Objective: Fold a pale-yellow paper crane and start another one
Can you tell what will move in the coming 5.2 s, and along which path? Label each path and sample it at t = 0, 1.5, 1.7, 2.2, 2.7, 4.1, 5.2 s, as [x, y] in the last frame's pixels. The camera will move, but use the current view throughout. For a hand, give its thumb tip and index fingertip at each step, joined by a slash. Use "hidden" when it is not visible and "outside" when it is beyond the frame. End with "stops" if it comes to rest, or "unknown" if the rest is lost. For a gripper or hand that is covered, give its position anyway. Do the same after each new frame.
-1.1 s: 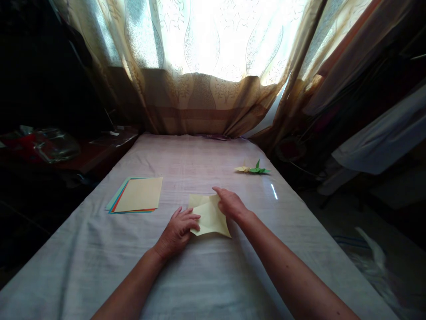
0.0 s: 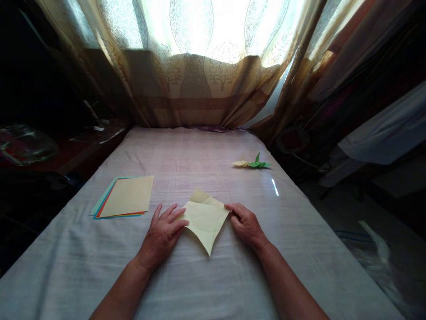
pale-yellow creased origami sheet: [206, 220] [201, 216] [202, 217] [200, 220] [198, 213] [198, 211] [202, 210]
left hand: [181, 225]/[187, 225] [192, 243]/[200, 242] [188, 238]/[195, 239] [175, 228]/[181, 230] [192, 240]/[202, 233] [181, 226]/[184, 227] [192, 222]/[184, 230]
right hand: [233, 215]/[223, 207] [226, 235]/[221, 236] [226, 232]/[221, 230] [222, 211]/[219, 211] [223, 225]/[218, 222] [223, 227]/[221, 229] [227, 222]/[228, 229]

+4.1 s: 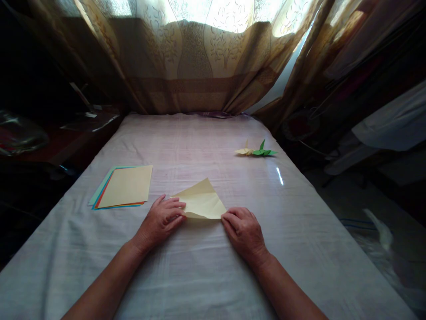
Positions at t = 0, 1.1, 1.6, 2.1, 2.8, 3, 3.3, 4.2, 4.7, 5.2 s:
left hand: [181, 216]/[184, 217] [192, 212]/[184, 220] [192, 212]/[183, 220] [192, 213]/[184, 220] [192, 213]/[184, 220] [192, 213]/[184, 220] [191, 213]/[184, 220] [226, 246]/[224, 218] [221, 248]/[221, 218] [204, 249]/[209, 218]
right hand: [225, 217]/[222, 219] [228, 212]/[229, 219] [229, 212]/[230, 219] [230, 212]/[230, 218] [222, 213]/[227, 211] [222, 214]/[226, 211] [225, 214]/[226, 212] stops

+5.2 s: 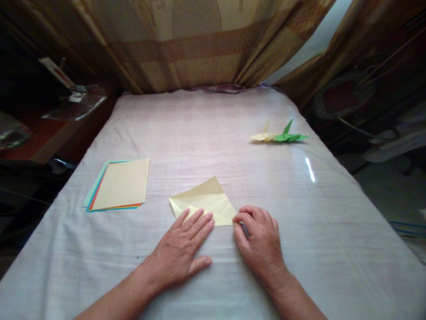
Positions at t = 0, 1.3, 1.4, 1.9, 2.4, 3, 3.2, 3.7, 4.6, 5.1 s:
pale-yellow creased origami sheet: [204, 203] [203, 204] [203, 204] [203, 203] [202, 203] [203, 205] [203, 205] [201, 210] [211, 220] [213, 214]
left hand: [211, 262]/[216, 225] [187, 219]/[184, 210] [187, 218]/[184, 206] [226, 262]/[228, 230] [220, 260]/[223, 225] [200, 256]/[206, 223] [188, 256]/[195, 222] [192, 238]/[196, 220] [197, 245]/[198, 239] [194, 247]/[200, 238]
right hand: [239, 221]/[235, 222] [231, 234]/[222, 220] [232, 239]/[225, 223] [234, 242]/[228, 224] [234, 242]/[228, 225] [234, 242]/[229, 225] [234, 242]/[229, 225] [235, 246]/[226, 232] [231, 230]/[229, 231] [229, 212]/[230, 216]

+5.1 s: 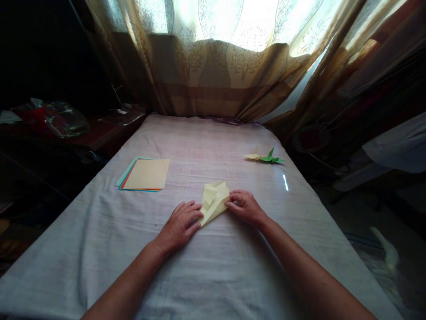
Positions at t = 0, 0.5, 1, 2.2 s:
left hand: [198, 225]/[202, 219] [197, 221]/[202, 219] [199, 223]/[203, 216] [207, 236]/[210, 218]

